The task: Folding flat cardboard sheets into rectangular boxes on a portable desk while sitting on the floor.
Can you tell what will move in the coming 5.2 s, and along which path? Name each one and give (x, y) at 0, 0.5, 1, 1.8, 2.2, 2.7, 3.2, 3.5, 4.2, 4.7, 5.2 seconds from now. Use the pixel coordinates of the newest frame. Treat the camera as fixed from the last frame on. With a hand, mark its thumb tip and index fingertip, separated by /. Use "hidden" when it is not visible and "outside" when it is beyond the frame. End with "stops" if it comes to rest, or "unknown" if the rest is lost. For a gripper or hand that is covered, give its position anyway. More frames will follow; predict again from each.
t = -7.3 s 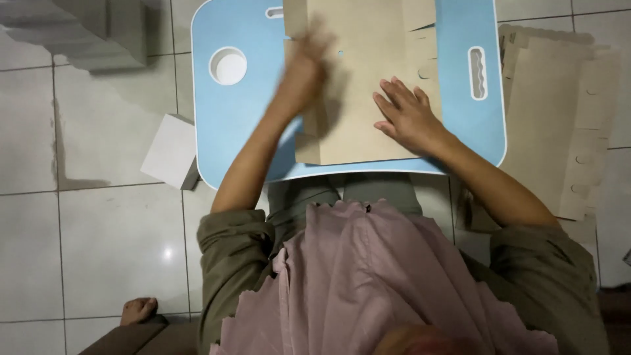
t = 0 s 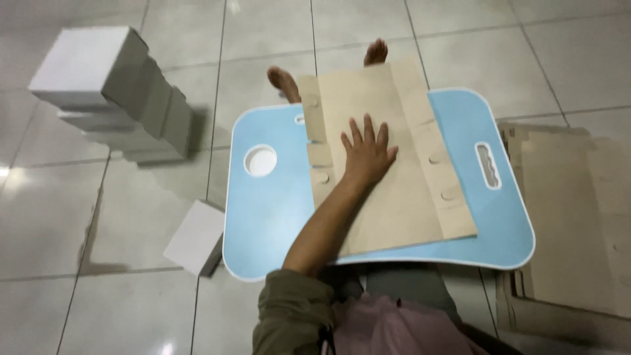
brown and white die-cut cardboard sheet: (380, 158) (370, 155) (370, 146) (359, 149) (359, 158) (362, 157) (360, 149) stops
left hand: (396, 148)/(383, 127) (388, 149)/(378, 127) (386, 142)/(374, 118) (355, 248)/(355, 204) (333, 263)/(347, 221) (335, 260)/(348, 222) (326, 230)/(334, 211) (322, 212)/(329, 192) (352, 248)/(356, 211) (341, 249)/(355, 221) (342, 250)/(357, 220)

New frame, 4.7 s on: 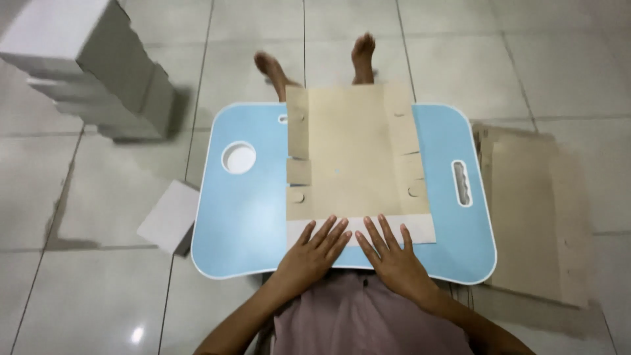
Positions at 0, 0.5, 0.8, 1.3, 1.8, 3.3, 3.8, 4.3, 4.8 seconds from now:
brown and white die-cut cardboard sheet: (356, 163) (356, 158) (356, 161) (350, 169) (351, 184) (358, 166) (355, 165) (356, 174) (358, 179)
left hand: (329, 256)/(345, 228) (330, 257)/(347, 228) (330, 265)/(348, 234) (329, 286)/(339, 240) (318, 266)/(326, 252) (352, 197)/(353, 169) (354, 203)/(351, 172) (354, 201)/(347, 172) (164, 184)/(141, 161)
right hand: (378, 259)/(359, 230) (376, 261)/(359, 229) (369, 271)/(358, 236) (387, 257)/(380, 230) (395, 272)/(384, 250) (374, 179)/(371, 163) (356, 140)/(356, 121) (353, 148)/(362, 150) (356, 159)/(361, 156)

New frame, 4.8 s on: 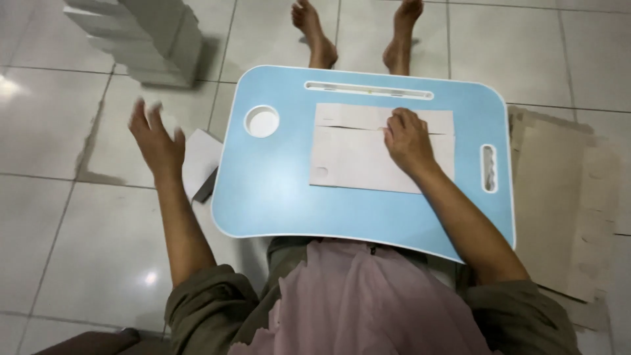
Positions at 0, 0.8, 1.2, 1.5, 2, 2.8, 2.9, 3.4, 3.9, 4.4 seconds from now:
small white folded box: (200, 165) (187, 175) (188, 168) stops
left hand: (188, 133)/(167, 107) (204, 185)/(189, 171) (239, 115)/(234, 105) (373, 129)/(366, 104) (358, 124)/(351, 98) (369, 136)/(367, 109) (377, 143)/(377, 116) (361, 135)/(355, 107) (332, 127)/(323, 101) (340, 144)/(339, 126)
right hand: (383, 126)/(389, 123) (386, 131)/(385, 118) (378, 137)/(382, 114) (385, 128)/(388, 107) (365, 135)/(368, 112) (400, 120)/(417, 100) (400, 122)/(415, 101) (400, 128)/(414, 106) (422, 121)/(436, 101) (402, 146)/(404, 127)

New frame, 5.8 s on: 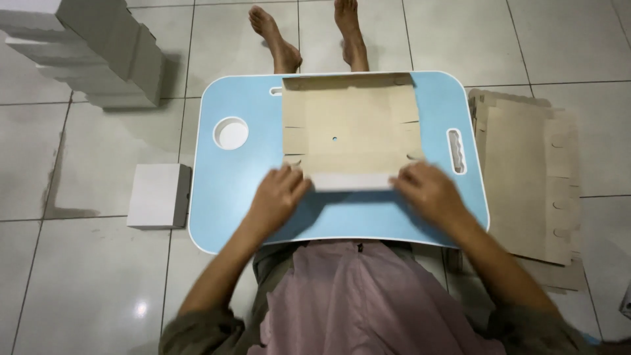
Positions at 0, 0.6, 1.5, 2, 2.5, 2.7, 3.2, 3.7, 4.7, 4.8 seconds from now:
brown and white die-cut cardboard sheet: (352, 136) (343, 143) (340, 150) (342, 145) (344, 141) (342, 139) (339, 138) (336, 142) stops
left hand: (308, 184)/(309, 183) (335, 214)/(337, 183) (284, 228)/(290, 227) (324, 216)/(327, 204) (365, 250)/(371, 210) (363, 251)/(371, 209) (360, 253)/(372, 208) (265, 176)/(268, 150) (363, 166)/(364, 140) (364, 171)/(365, 145)
right hand: (394, 182)/(400, 184) (366, 210)/(362, 185) (418, 215)/(411, 218) (391, 209)/(387, 186) (390, 210)/(386, 203) (437, 163)/(435, 151) (387, 146)/(385, 126) (363, 162)/(374, 136) (373, 151)/(377, 129) (395, 126)/(399, 107)

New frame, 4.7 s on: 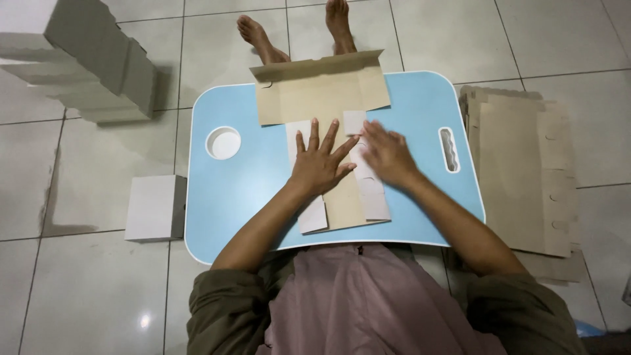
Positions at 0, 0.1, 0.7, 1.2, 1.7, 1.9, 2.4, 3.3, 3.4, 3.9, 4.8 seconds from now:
brown and white die-cut cardboard sheet: (330, 140) (330, 144) (335, 153) (336, 152) (337, 155) (336, 154) (336, 150) (337, 150) (337, 150) (334, 152) (329, 153)
left hand: (355, 165)/(355, 139) (356, 169)/(357, 143) (364, 179)/(366, 154) (262, 118)/(259, 100) (300, 106)/(303, 104) (299, 108)/(285, 92) (303, 105)/(295, 72) (302, 208)/(291, 168) (329, 227)/(315, 184) (345, 230)/(335, 195) (305, 220)/(307, 205)
right hand: (365, 149)/(368, 126) (385, 123)/(389, 104) (346, 117)/(355, 91) (337, 121)/(351, 95) (350, 113)/(348, 98) (358, 104)/(365, 87) (350, 95)/(367, 62) (392, 216)/(395, 170) (373, 238)/(379, 185) (355, 244)/(364, 196) (381, 215)/(375, 205)

